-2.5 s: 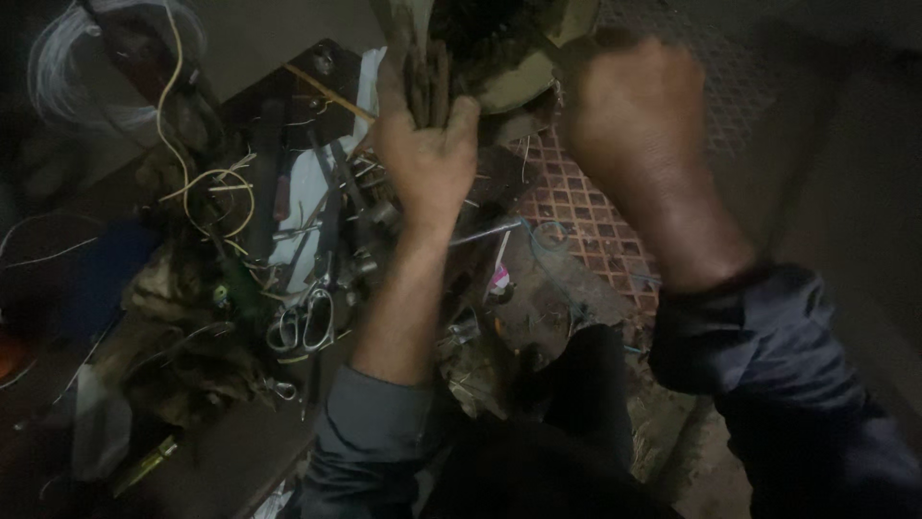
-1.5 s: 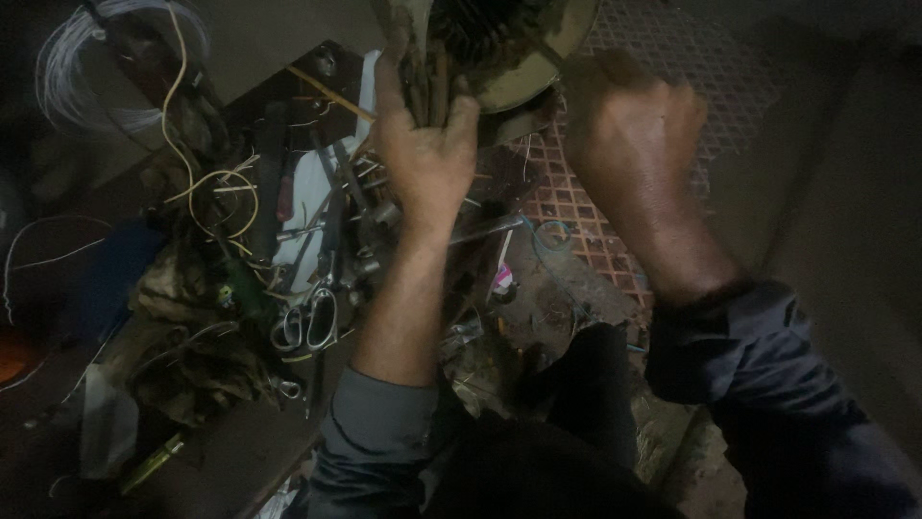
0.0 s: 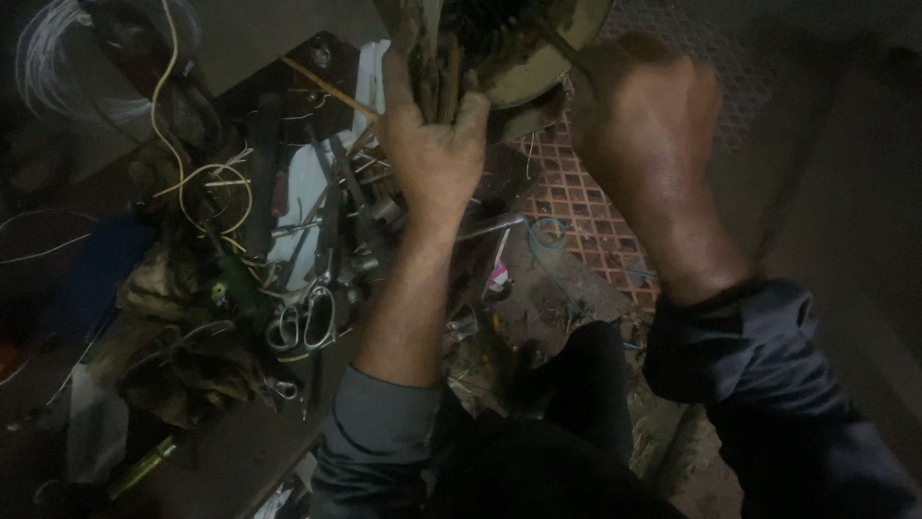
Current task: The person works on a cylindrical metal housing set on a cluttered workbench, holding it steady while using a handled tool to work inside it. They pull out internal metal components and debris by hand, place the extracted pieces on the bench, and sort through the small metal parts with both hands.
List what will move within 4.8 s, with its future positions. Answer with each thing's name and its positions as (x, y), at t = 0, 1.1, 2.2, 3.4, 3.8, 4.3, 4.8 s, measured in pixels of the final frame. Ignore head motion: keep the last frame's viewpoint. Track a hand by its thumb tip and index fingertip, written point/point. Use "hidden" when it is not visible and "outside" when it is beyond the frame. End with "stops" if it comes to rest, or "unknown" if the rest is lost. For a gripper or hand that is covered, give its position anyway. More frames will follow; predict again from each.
bundle of flat brownish strips: (435, 69) (432, 67) (438, 79) (442, 82) (443, 84) (437, 85) (364, 160)
left hand: (467, 92)/(413, 36) (465, 91)/(402, 34) (468, 97)/(401, 42) (471, 100)/(417, 41) (476, 99)/(428, 47) (473, 101)/(409, 38) (416, 160)/(367, 119)
right hand: (597, 88)/(607, 89) (611, 95)/(616, 116) (586, 85)/(592, 93) (599, 95)/(601, 100) (598, 97)/(606, 84) (583, 97)/(588, 55) (585, 178)/(589, 151)

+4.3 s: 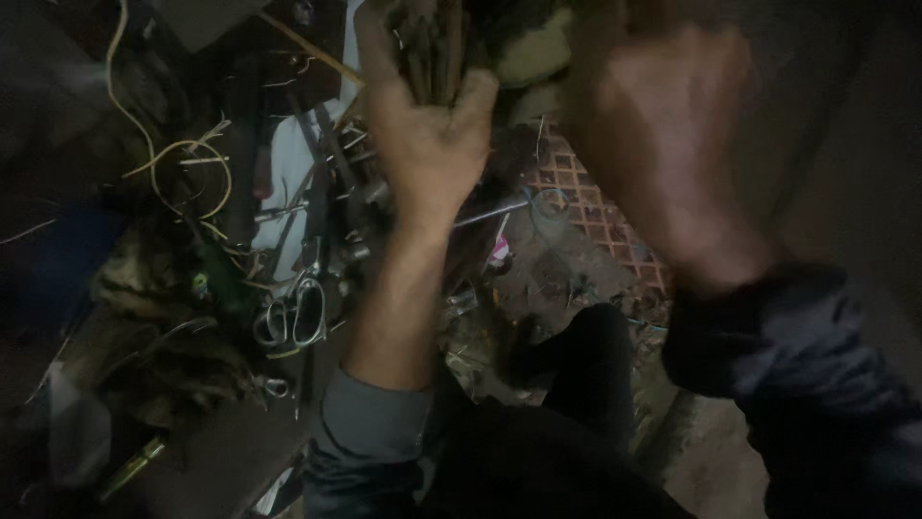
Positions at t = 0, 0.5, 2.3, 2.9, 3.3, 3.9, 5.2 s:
long metal file with dark handle: hidden hidden (714, 137) (649, 81) (638, 95) (587, 104) (625, 160)
bundle of flat brownish strips: (431, 55) (349, 144) outside outside outside outside outside
left hand: (473, 74)/outside (408, 144)/(351, 96) outside outside outside outside outside
right hand: (600, 69)/(609, 17) (601, 167)/(605, 135) (809, 448)/(847, 343) (702, 318)/(694, 214) (671, 330)/(644, 230) (616, 327)/(595, 290) (735, 457)/(677, 400)

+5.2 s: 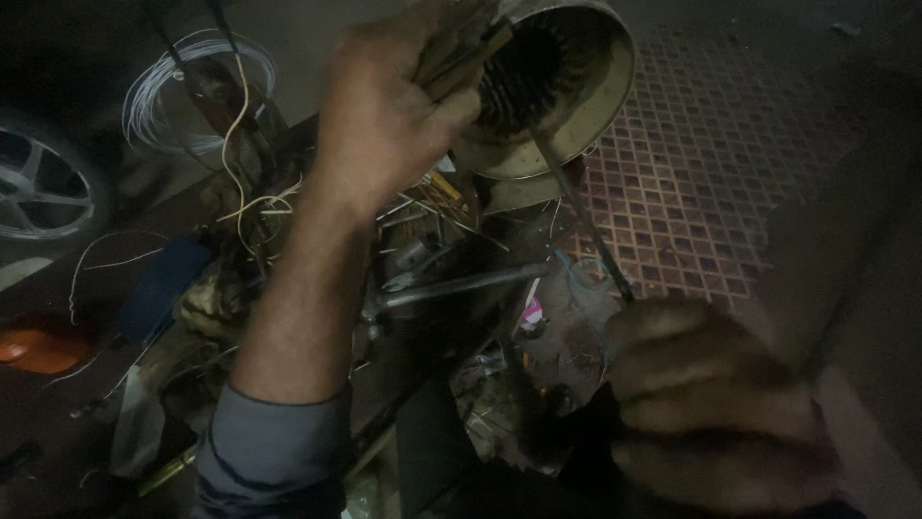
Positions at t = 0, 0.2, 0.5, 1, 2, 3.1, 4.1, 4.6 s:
long metal file with dark handle: (598, 245) (608, 256) (598, 244) (568, 200) outside hidden (640, 413) (578, 313)
bundle of flat brownish strips: (461, 50) (460, 54) (456, 53) (446, 51) hidden (214, 250) (317, 269) (354, 275)
left hand: (470, 97)/(471, 12) (474, 98)/(471, 15) (475, 93)/(473, 7) (480, 101)/(461, 18) outside (250, 250)/(227, 218) (442, 263)/(437, 257) (352, 248)/(362, 248)
right hand: outside/(633, 461) (694, 501)/(655, 456) (650, 487)/(610, 449) (582, 394)/(576, 362) (568, 56)/outside (667, 265)/(694, 205) (688, 454)/(612, 393) (610, 425)/(623, 382)

